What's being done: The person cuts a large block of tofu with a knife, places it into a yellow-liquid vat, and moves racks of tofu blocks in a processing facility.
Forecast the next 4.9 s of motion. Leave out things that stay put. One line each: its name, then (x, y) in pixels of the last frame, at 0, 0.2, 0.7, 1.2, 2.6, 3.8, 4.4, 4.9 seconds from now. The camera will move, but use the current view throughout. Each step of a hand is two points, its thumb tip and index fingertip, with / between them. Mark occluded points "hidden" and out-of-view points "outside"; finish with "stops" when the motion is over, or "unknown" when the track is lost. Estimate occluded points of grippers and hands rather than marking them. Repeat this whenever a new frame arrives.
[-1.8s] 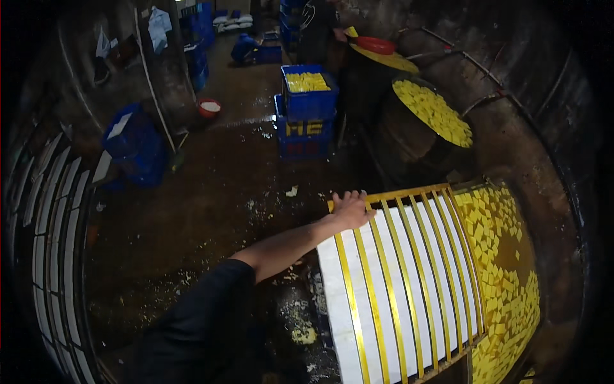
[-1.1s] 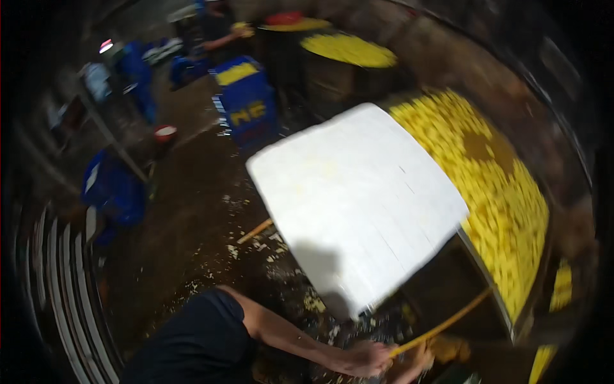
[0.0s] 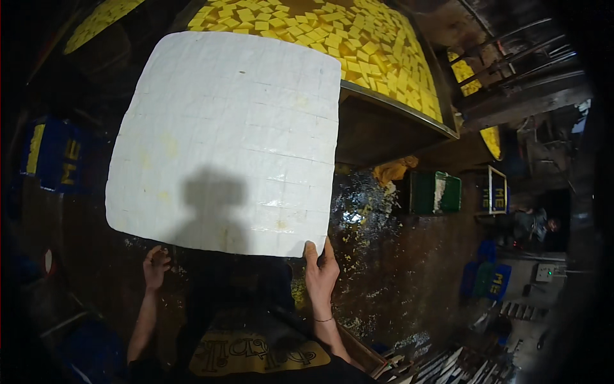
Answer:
white tofu slab cut into squares: (230, 144) (230, 144) (238, 138) (249, 89) (321, 43) hidden hidden hidden
brown wooden board with battens: hidden hidden (321, 246) (346, 171) (313, 42) outside outside (243, 148)
small white tofu cube: (316, 247) (316, 248) (321, 223) (342, 142) hidden hidden hidden hidden
left hand: (156, 256)/(160, 247) (144, 242)/(145, 236) (124, 202)/(136, 192) (125, 136)/(142, 126) (169, 116)/(154, 107) (168, 112)/(155, 106) outside (186, 199)/(226, 186)
right hand: (311, 245)/(321, 236) (314, 249)/(330, 241) (321, 242)/(314, 232) (346, 182)/(340, 165) (379, 14)/(377, 13) outside outside (238, 300)/(209, 282)

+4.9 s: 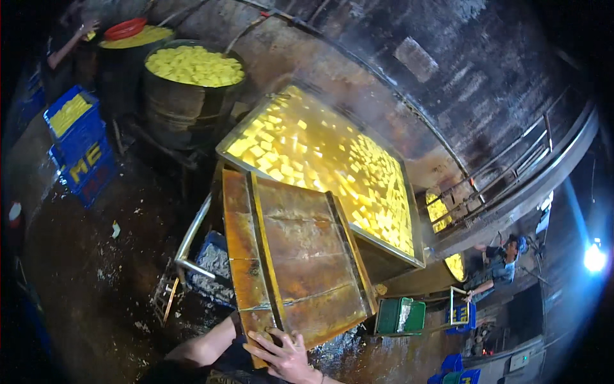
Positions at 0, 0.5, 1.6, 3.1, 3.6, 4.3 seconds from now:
brown wooden board with battens: (293, 259) (257, 274) hidden hidden hidden hidden
left hand: (226, 279)/(263, 280) (231, 322)/(217, 310) unknown
right hand: (263, 365)/(248, 346) (291, 277)/(288, 278) unknown

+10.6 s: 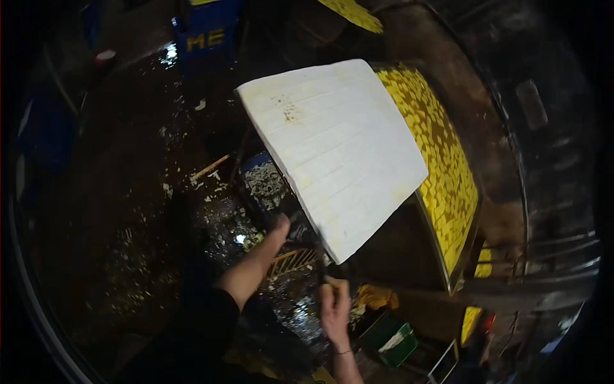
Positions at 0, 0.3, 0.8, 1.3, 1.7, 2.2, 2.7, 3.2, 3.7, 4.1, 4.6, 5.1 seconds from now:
black-handled knife: (321, 261) (389, 275) (418, 208) (429, 184) (420, 197) (394, 220) (343, 255) (371, 275) (274, 201) (340, 130) (363, 74) (362, 77)
thin strip of tofu trimming: hidden hidden hidden hidden (421, 190) (400, 205) (358, 247) (372, 184) (248, 165) hidden hidden hidden
left hand: (278, 205)/(278, 210) (257, 111)/(252, 107) (391, 209)/(402, 200) (431, 179)/(435, 174) (423, 193)/(421, 185) (400, 206)/(402, 200) (360, 248)/(359, 237) (366, 201)/(359, 202) (252, 144)/(250, 158) (268, 112)/(266, 115) (362, 90)/(366, 91) (374, 84)/(376, 87)
right hand: (325, 287)/(326, 283) (382, 292)/(380, 290) (414, 212)/(414, 210) (422, 188)/(425, 190) (413, 200)/(415, 201) (381, 226)/(388, 226) (330, 266)/(345, 262) (354, 287)/(365, 281) (253, 205)/(271, 209) (322, 135)/(330, 140) (356, 74)/(360, 77) (355, 76)/(358, 79)

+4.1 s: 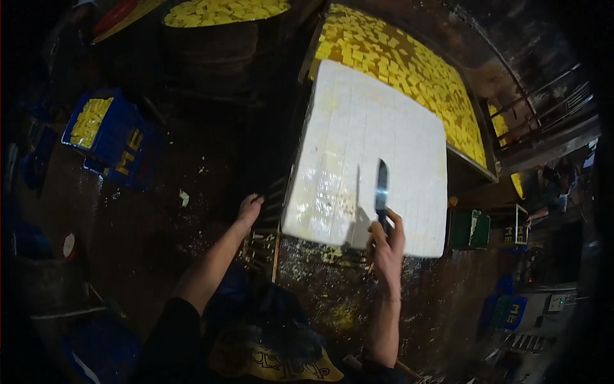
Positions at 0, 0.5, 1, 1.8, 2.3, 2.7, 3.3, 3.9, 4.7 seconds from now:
yellow slatted cutting guide with ragged end: (266, 240) (266, 240) (266, 240) (266, 240) (266, 240) (270, 241) (293, 261) (390, 303) (388, 168)
black-handled knife: (382, 197) (317, 80) (319, 85) (290, 235) (290, 342) (366, 350) (369, 296) (443, 286) (454, 234)
thin strip of tofu trimming: hidden hidden (329, 77) (296, 194) (301, 301) hidden hidden hidden hidden
left hand: (264, 195)/(260, 193) (319, 88)/(318, 82) (327, 75)/(329, 74) (302, 193)/(299, 190) (298, 277)/(302, 291) (285, 238)/(268, 229) (281, 256)/(274, 244) (355, 364)/(327, 325) (318, 171)/(311, 160)
right hand: (378, 222)/(380, 213) (311, 88)/(318, 87) (314, 92)/(319, 93) (280, 255)/(289, 242) (283, 357)/(286, 350) (351, 366)/(355, 361) (358, 309)/(359, 302) (431, 297)/(430, 290) (438, 249)/(438, 242)

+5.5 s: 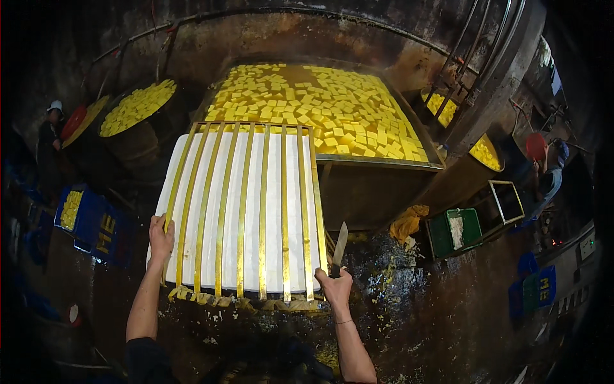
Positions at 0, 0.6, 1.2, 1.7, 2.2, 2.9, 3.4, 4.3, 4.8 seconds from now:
yellow slatted cutting guide with ragged end: (249, 206) (240, 213) (234, 218) (249, 203) stops
black-handled knife: (340, 250) (346, 250) (360, 245) (283, 314) (303, 122) (311, 271) (287, 126) (263, 173) (252, 117)
left hand: (170, 223)/(166, 213) (166, 285)/(165, 283) (169, 286)/(167, 282) (258, 309)/(259, 306) (247, 229)/(239, 197) (248, 225)/(236, 192) (252, 226)/(239, 195) (248, 221)/(237, 195) (249, 214)/(242, 192)
right hand: (320, 270)/(326, 264) (321, 270)/(327, 264) (340, 266)/(347, 257) (287, 322)/(281, 308) (298, 121)/(303, 122) (310, 265)/(311, 265) (282, 125)/(289, 125) (265, 173)/(271, 176) (245, 120)/(250, 120)

